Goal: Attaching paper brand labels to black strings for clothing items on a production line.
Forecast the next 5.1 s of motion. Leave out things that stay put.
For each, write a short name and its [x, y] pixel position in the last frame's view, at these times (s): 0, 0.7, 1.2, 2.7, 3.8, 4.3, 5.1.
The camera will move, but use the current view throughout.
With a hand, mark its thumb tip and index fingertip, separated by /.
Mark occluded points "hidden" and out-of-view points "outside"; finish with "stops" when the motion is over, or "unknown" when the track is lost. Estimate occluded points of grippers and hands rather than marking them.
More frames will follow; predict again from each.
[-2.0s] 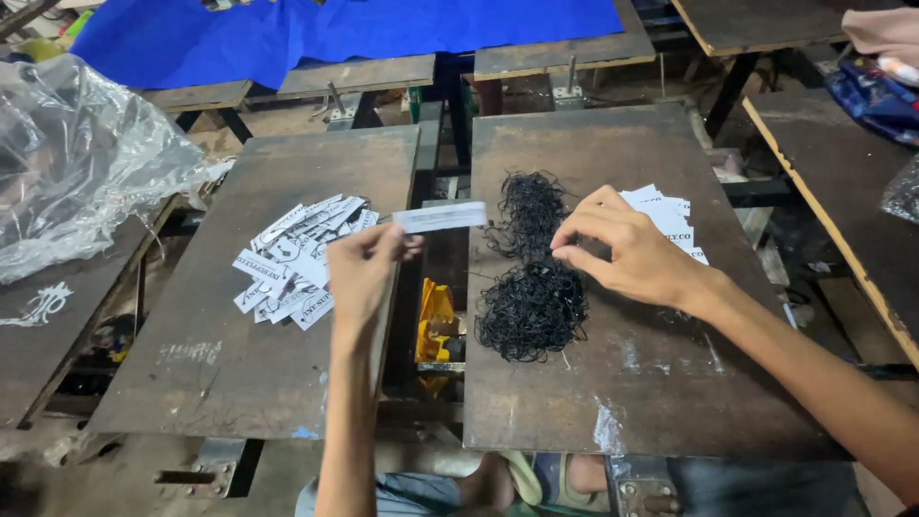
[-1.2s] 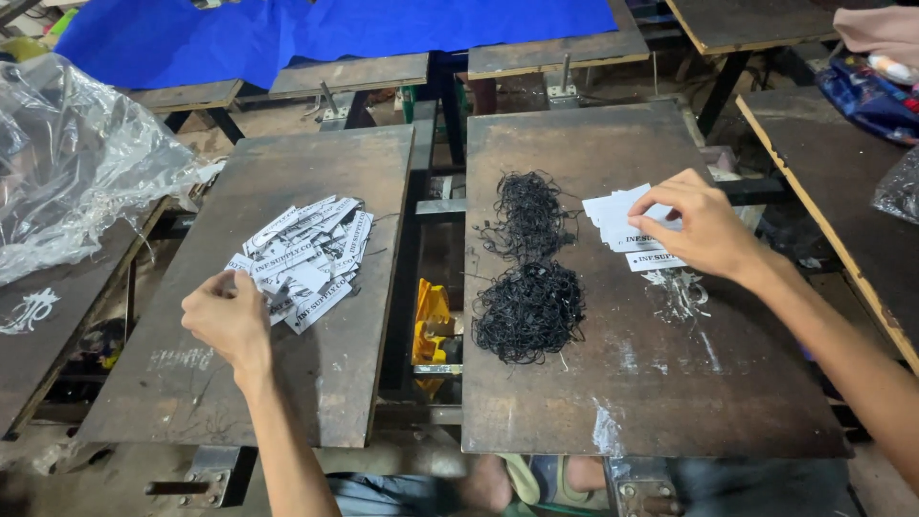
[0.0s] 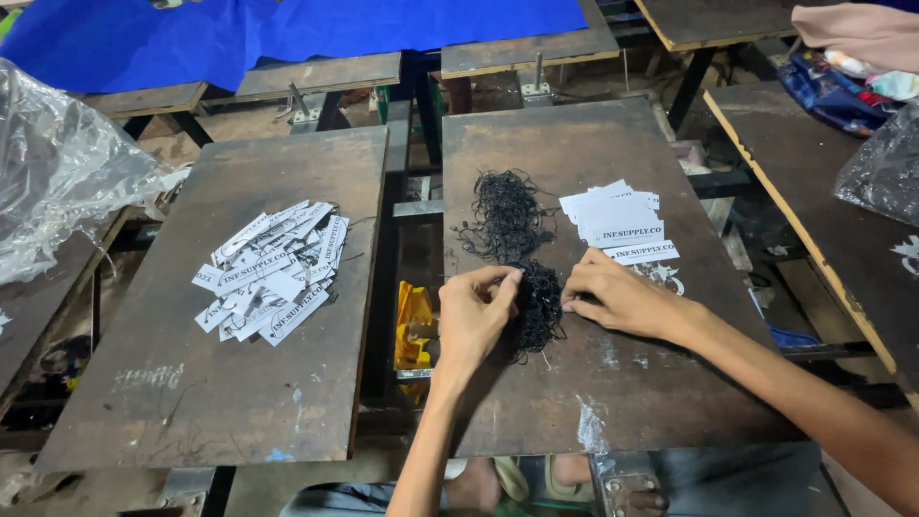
white paper brand label: [642, 253] [642, 253] [642, 253] [642, 253] [629, 253] [606, 241] [582, 251]
black string: [543, 292] [582, 233] [586, 215] [578, 238] [555, 256] stops
left hand: [518, 278]/[524, 277] [550, 290]/[552, 270] [525, 287]/[525, 284] [587, 243]/[589, 225] [557, 251]/[557, 239] [549, 253]/[551, 241] [553, 258]/[559, 242]
right hand: [573, 308]/[573, 310] [613, 200]/[624, 200] [633, 156]/[642, 159] [589, 237]/[592, 230] [629, 268]/[634, 251] [595, 249]/[596, 230] [563, 256]/[569, 239]

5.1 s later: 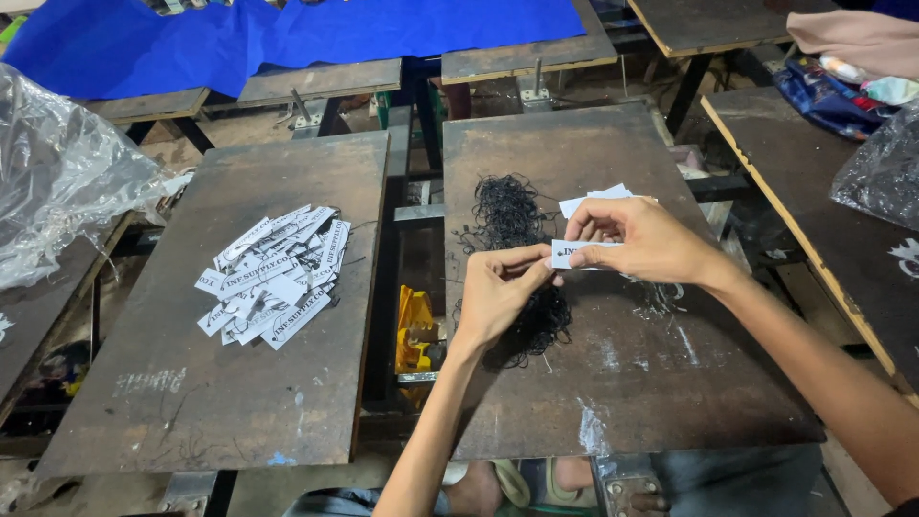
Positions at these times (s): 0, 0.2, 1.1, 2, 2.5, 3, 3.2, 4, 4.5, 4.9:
white paper brand label: [583, 254] [581, 250] [585, 252] [569, 237] [573, 250] [523, 219] [518, 218] [453, 233] [256, 257] [251, 264]
black string: [553, 266] [552, 264] [589, 192] [585, 172] [599, 161] [488, 235] [487, 232] [415, 246] hidden hidden
left hand: [554, 262]/[560, 246] [548, 261]/[556, 249] [543, 252]/[551, 248] [524, 234]/[537, 242] [527, 247]/[534, 264] [482, 229]/[497, 239] [483, 229]/[495, 234] [411, 242]/[421, 240] [231, 273]/[235, 272] [200, 295]/[193, 297]
right hand: [563, 260]/[569, 243] [568, 256]/[568, 240] [641, 134]/[634, 134] [640, 124]/[640, 125] [663, 93]/[664, 93] [625, 217]/[620, 213] [606, 270]/[600, 265] [567, 255]/[561, 244] [601, 243]/[595, 233] [595, 277]/[588, 274]

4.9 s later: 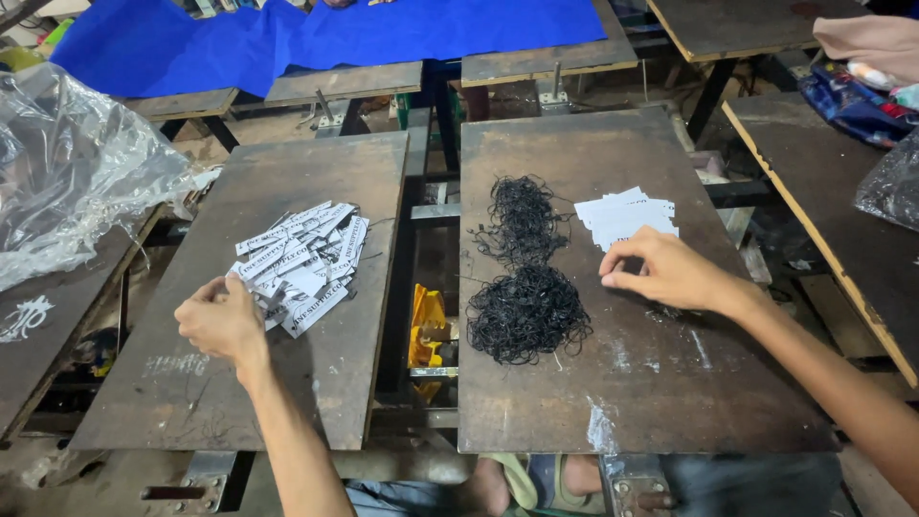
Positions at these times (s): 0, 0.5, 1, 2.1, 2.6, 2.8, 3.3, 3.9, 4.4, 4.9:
white paper brand label: hidden hidden hidden [642, 238] [630, 239] [629, 240] [629, 237] [630, 236] [595, 275] [596, 278]
black string: hidden hidden hidden [541, 235] [541, 251] [546, 260] [541, 255] [541, 260] [547, 262] [554, 265]
left hand: [227, 284]/[220, 286] [355, 260]/[355, 251] [477, 252]/[481, 245] [530, 232]/[521, 211] [542, 246]/[533, 226] [551, 259]/[536, 230] [541, 249]/[536, 232] [542, 257]/[534, 239] [548, 256]/[542, 238] [557, 262]/[553, 246]
right hand: [611, 278]/[604, 275] [573, 247]/[575, 250] [574, 234]/[579, 232] [571, 348]/[571, 349] [624, 250]/[621, 237] [627, 246]/[627, 234] [632, 242]/[632, 236] [630, 237]/[630, 232] [570, 260]/[561, 256] [564, 260]/[554, 259]

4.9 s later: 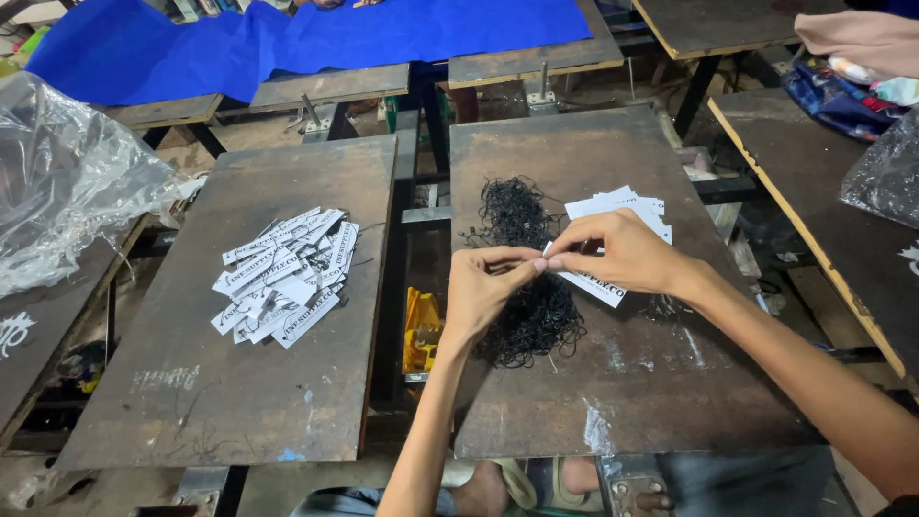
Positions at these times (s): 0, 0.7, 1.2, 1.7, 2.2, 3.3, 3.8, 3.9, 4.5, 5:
white paper brand label: [586, 279] [581, 272] [579, 273] [576, 265] [575, 263] [570, 258] [563, 256] [567, 254] [541, 221] [551, 253]
black string: [544, 266] [544, 265] [545, 266] [536, 263] [536, 262] [546, 239] [588, 166] [593, 160] [508, 232] [549, 242]
left hand: [547, 263]/[542, 247] [544, 267]/[540, 250] [542, 264]/[544, 253] [538, 263]/[544, 252] [540, 262]/[547, 251] [529, 261]/[534, 252] [526, 255]/[532, 255] [525, 255]/[531, 256] [501, 238]/[503, 232] [509, 250]/[513, 243]
right hand: [554, 261]/[545, 259] [557, 270]/[547, 258] [558, 265]/[545, 261] [562, 261]/[547, 242] [560, 261]/[545, 246] [560, 217]/[560, 218] [632, 110]/[637, 108] [638, 101]/[644, 97] [595, 232]/[591, 227] [598, 201]/[598, 198]

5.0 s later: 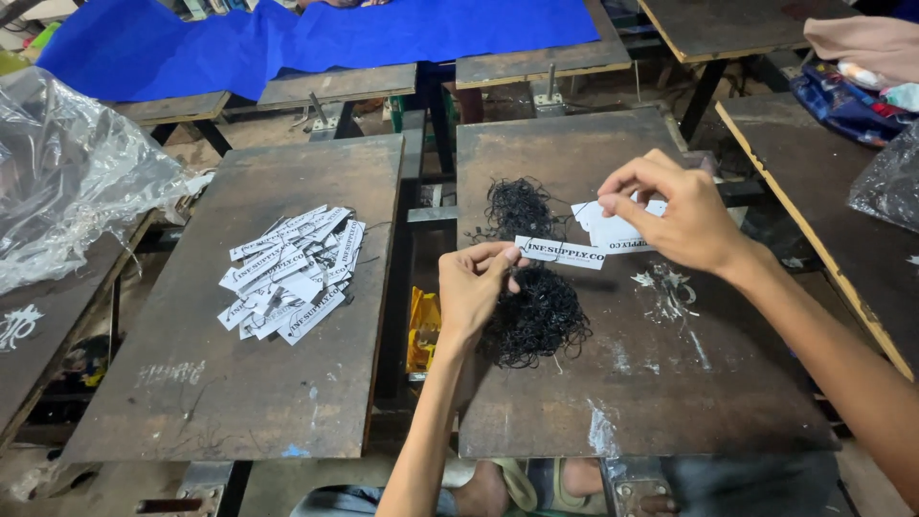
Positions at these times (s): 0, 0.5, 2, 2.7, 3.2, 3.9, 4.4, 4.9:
white paper brand label: [560, 253] [513, 236] [271, 262] stops
white paper brand label: hidden hidden [638, 242] [638, 242] [636, 240] [634, 238] [612, 230] [584, 244]
black string: [557, 243] [478, 242] hidden hidden hidden hidden hidden hidden
black string: hidden hidden [572, 312] [589, 276] [576, 255] [559, 264] [556, 270] [552, 275]
left hand: [516, 250]/[521, 243] [473, 243]/[475, 233] [389, 261]/[390, 252] [576, 269]/[579, 262] [576, 244]/[574, 228] [557, 260]/[554, 243] [554, 266]/[555, 252] [557, 274]/[562, 258]
right hand: [606, 202]/[606, 200] [572, 255]/[567, 249] [578, 300]/[583, 309] [595, 253]/[595, 251] [590, 256]/[584, 253] [640, 228]/[639, 219] [629, 217]/[627, 190] [595, 236]/[595, 212]

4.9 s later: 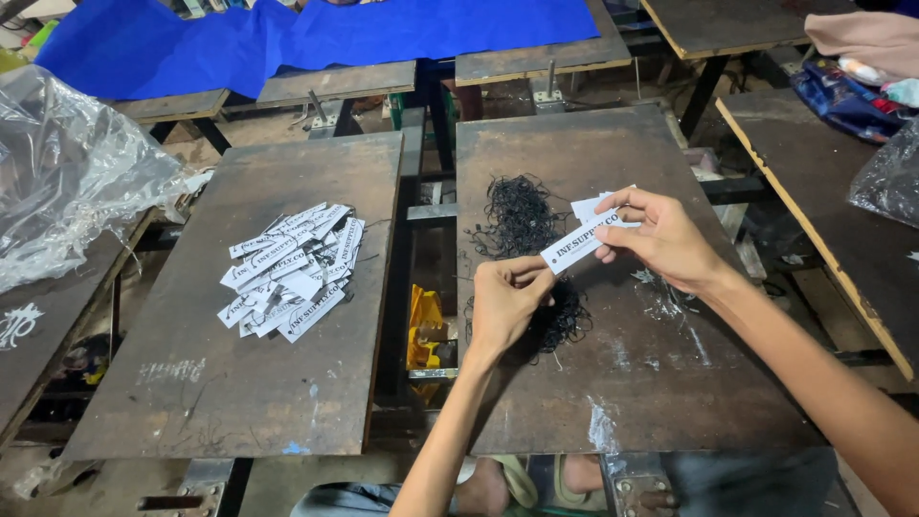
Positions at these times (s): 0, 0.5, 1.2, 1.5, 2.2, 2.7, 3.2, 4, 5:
white paper brand label: [583, 241] [587, 243] [580, 247] [565, 256] [578, 248] [558, 238] [545, 236] [298, 246] [277, 254]
black string: [551, 273] [553, 268] [545, 262] [547, 261] [607, 166] [523, 259] [512, 247] hidden hidden
left hand: [556, 271]/[561, 256] [557, 270]/[555, 247] [542, 263]/[540, 248] [536, 266]/[538, 249] [538, 260]/[544, 256] [518, 257]/[530, 264] [507, 246]/[512, 238] [285, 258]/[283, 250] [291, 254]/[287, 244]
right hand: [594, 234]/[594, 210] [599, 240]/[599, 219] [575, 244]/[570, 232] [560, 255]/[565, 257] [646, 110]/[653, 109] [630, 185]/[630, 179] [590, 241]/[586, 238] [589, 247]/[587, 238] [591, 287]/[596, 288]

